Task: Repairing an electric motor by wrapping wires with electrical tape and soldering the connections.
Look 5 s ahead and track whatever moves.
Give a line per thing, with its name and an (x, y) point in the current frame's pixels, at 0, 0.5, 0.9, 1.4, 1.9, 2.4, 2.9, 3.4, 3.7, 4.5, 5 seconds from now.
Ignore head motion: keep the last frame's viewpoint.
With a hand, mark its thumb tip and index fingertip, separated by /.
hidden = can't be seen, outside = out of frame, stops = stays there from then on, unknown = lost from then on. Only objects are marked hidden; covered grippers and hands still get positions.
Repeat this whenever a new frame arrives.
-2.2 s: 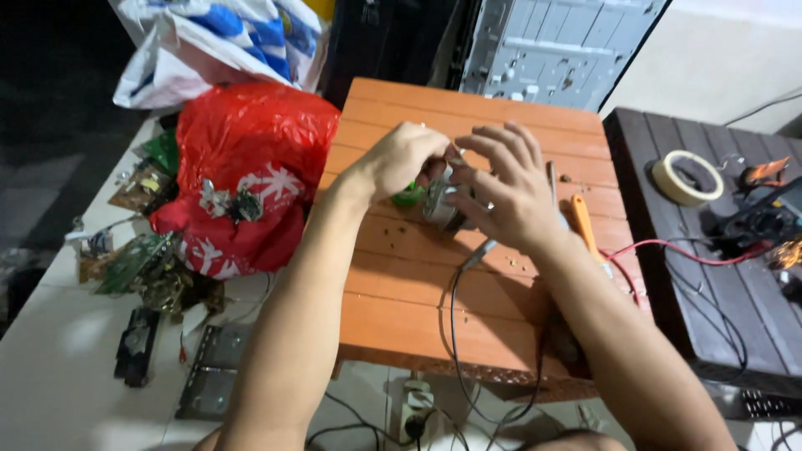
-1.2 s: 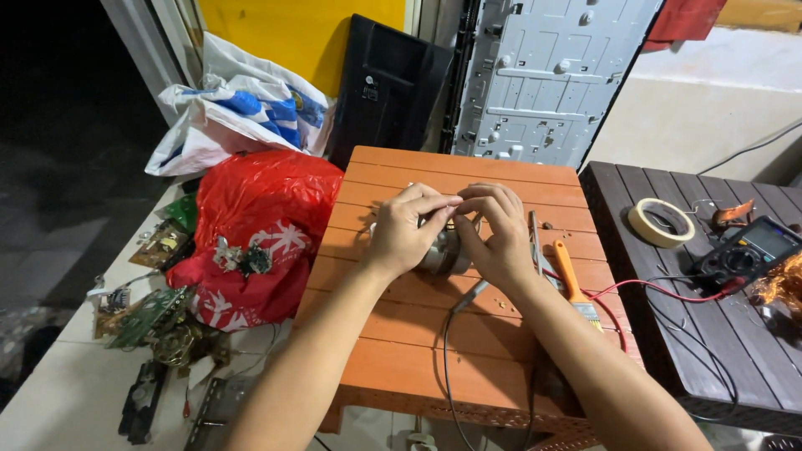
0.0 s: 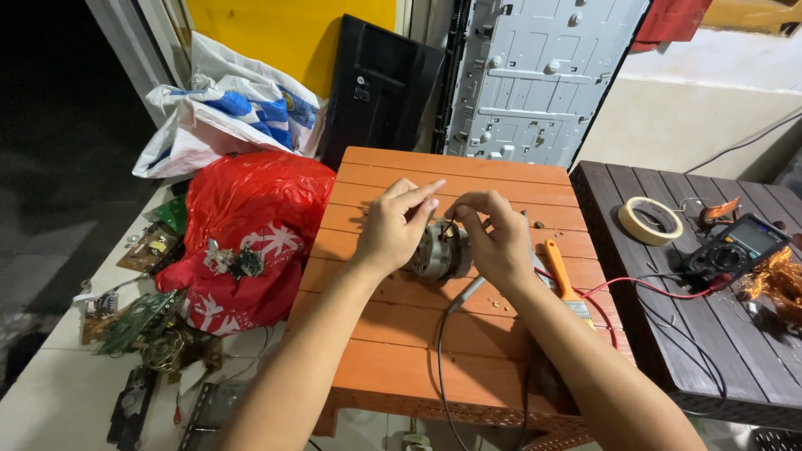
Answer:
left hand: (432, 203)/(446, 184) (430, 197)/(439, 175) (437, 202)/(442, 186) (445, 210)/(448, 192) (452, 222)/(452, 197) (455, 217)/(453, 215) (449, 219)/(446, 216) (454, 219)/(445, 220) (452, 224)/(442, 222) (459, 216)/(453, 221) (457, 221)/(450, 219)
right hand: (461, 204)/(454, 208) (456, 208)/(455, 205) (451, 213)/(451, 208) (451, 212)/(450, 205) (459, 210)/(455, 218) (462, 216)/(463, 221) (457, 212)/(448, 208) (454, 210)/(452, 210) (454, 214)/(455, 216) (466, 214)/(471, 215) (459, 215)/(458, 212)

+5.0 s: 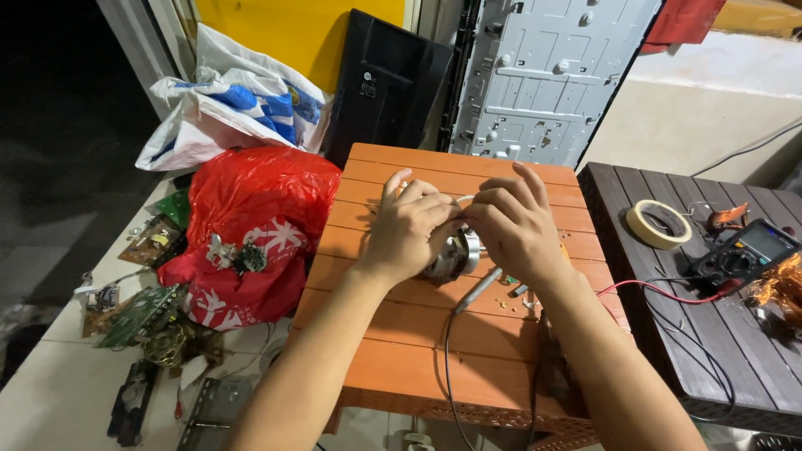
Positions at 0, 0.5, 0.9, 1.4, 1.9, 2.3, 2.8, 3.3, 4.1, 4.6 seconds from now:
orange and black soldering iron: hidden hidden hidden (242, 409) (242, 409) (228, 436) outside outside (579, 414) (658, 342)
green solder spool: hidden hidden hidden (393, 235) (393, 235) (393, 235) (393, 235) (393, 235) (404, 237) (402, 254)
left hand: (464, 219)/(457, 217) (465, 221)/(454, 218) (459, 236)/(454, 203) (151, 404)/(147, 390) outside outside unknown
right hand: (467, 213)/(466, 211) (469, 212)/(470, 208) (513, 190)/(508, 171) (338, 267)/(314, 261) outside (252, 434)/(243, 450) (275, 439)/outside outside (587, 449)/(567, 436) (684, 391)/(689, 365)

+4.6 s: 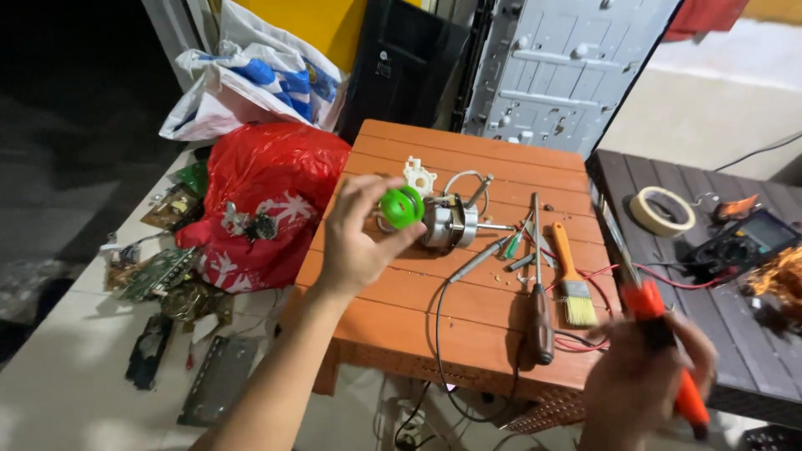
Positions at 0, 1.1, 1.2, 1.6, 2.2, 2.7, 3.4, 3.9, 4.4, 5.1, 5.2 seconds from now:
orange and black soldering iron: (644, 303) (480, 201) (478, 206) (522, 202) (612, 190) (545, 207) (543, 214) stops
green solder spool: (401, 207) (423, 273) (429, 286) (415, 240) (378, 232) (384, 232) stops
left hand: (423, 224)/(402, 183) (419, 285)/(441, 248) (431, 271)/(440, 257) (438, 242)/(441, 240) (391, 215)/(389, 211) (399, 214)/(399, 213) stops
right hand: (663, 343)/(670, 319) (470, 233)/(466, 221) (468, 238)/(463, 228) (527, 233)/(529, 220) (633, 183)/(615, 192) (571, 198)/(553, 200) (575, 204)/(551, 201) (568, 200)/(555, 205) stops

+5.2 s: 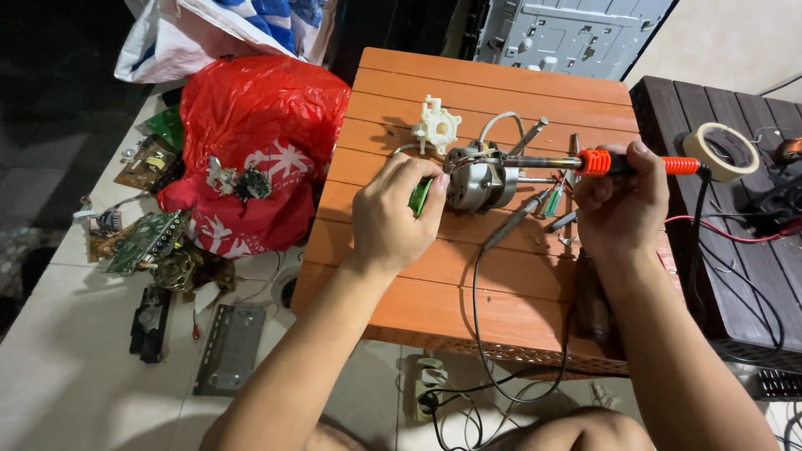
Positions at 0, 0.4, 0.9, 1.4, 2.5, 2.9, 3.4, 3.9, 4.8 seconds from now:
green solder spool: (420, 195) (421, 195) (423, 196) (426, 197) (434, 200) stops
left hand: (439, 178)/(438, 176) (441, 178)/(440, 177) (443, 178)/(441, 177) (445, 178)/(443, 177) (448, 178)/(447, 180) stops

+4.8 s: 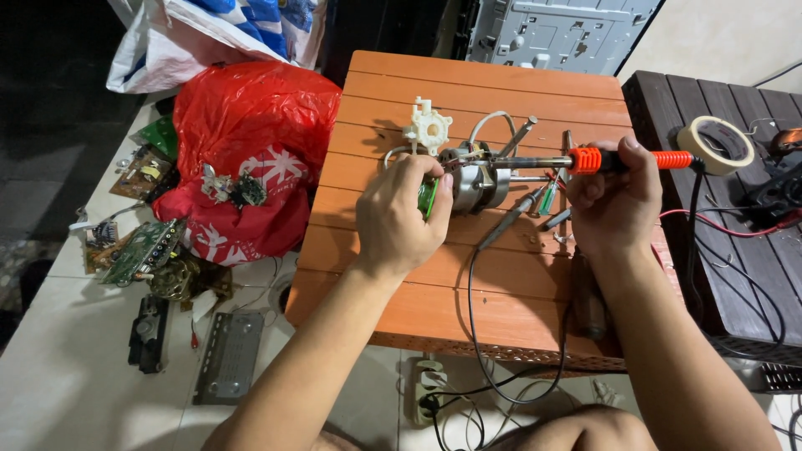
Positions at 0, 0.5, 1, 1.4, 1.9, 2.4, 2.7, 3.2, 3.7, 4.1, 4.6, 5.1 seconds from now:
orange and black soldering iron: (585, 160) (589, 161) (592, 161) (586, 161) (585, 161) (585, 160) (583, 160) (583, 161) (588, 159) (645, 159) (568, 326) (236, 385)
green solder spool: (427, 197) (427, 197) (427, 197) (427, 196) (428, 197) (425, 194) (424, 193) (422, 194) (422, 193) (381, 162) (374, 215) (374, 215)
left hand: (444, 175)/(439, 174) (443, 176)/(437, 173) (443, 176)/(438, 173) (443, 175)/(438, 172) (445, 175)/(440, 172) (440, 174)/(437, 153) (439, 175)/(446, 145) (438, 173)/(441, 153) (438, 173)/(438, 151) (395, 163)/(386, 141) (362, 329)/(339, 317) outside
right hand: (631, 145)/(608, 153) (631, 145)/(612, 154) (634, 146)/(616, 153) (630, 146)/(610, 152) (630, 146)/(608, 152) (629, 145)/(606, 152) (629, 144)/(605, 152) (631, 143)/(603, 154) (635, 144)/(610, 153) (699, 143)/(673, 151) (602, 359)/(572, 348) (277, 375)/(277, 357)

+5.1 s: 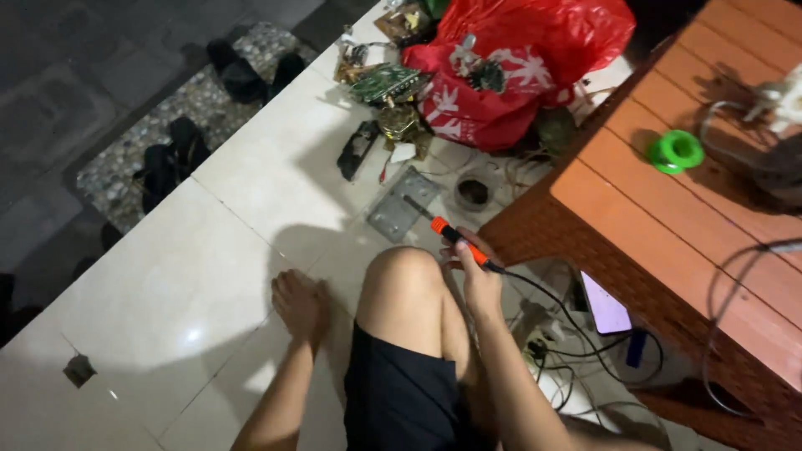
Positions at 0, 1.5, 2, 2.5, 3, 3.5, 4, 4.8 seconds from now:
orange and black soldering iron: (441, 227) (480, 250) (480, 250) (480, 250) hidden hidden hidden hidden

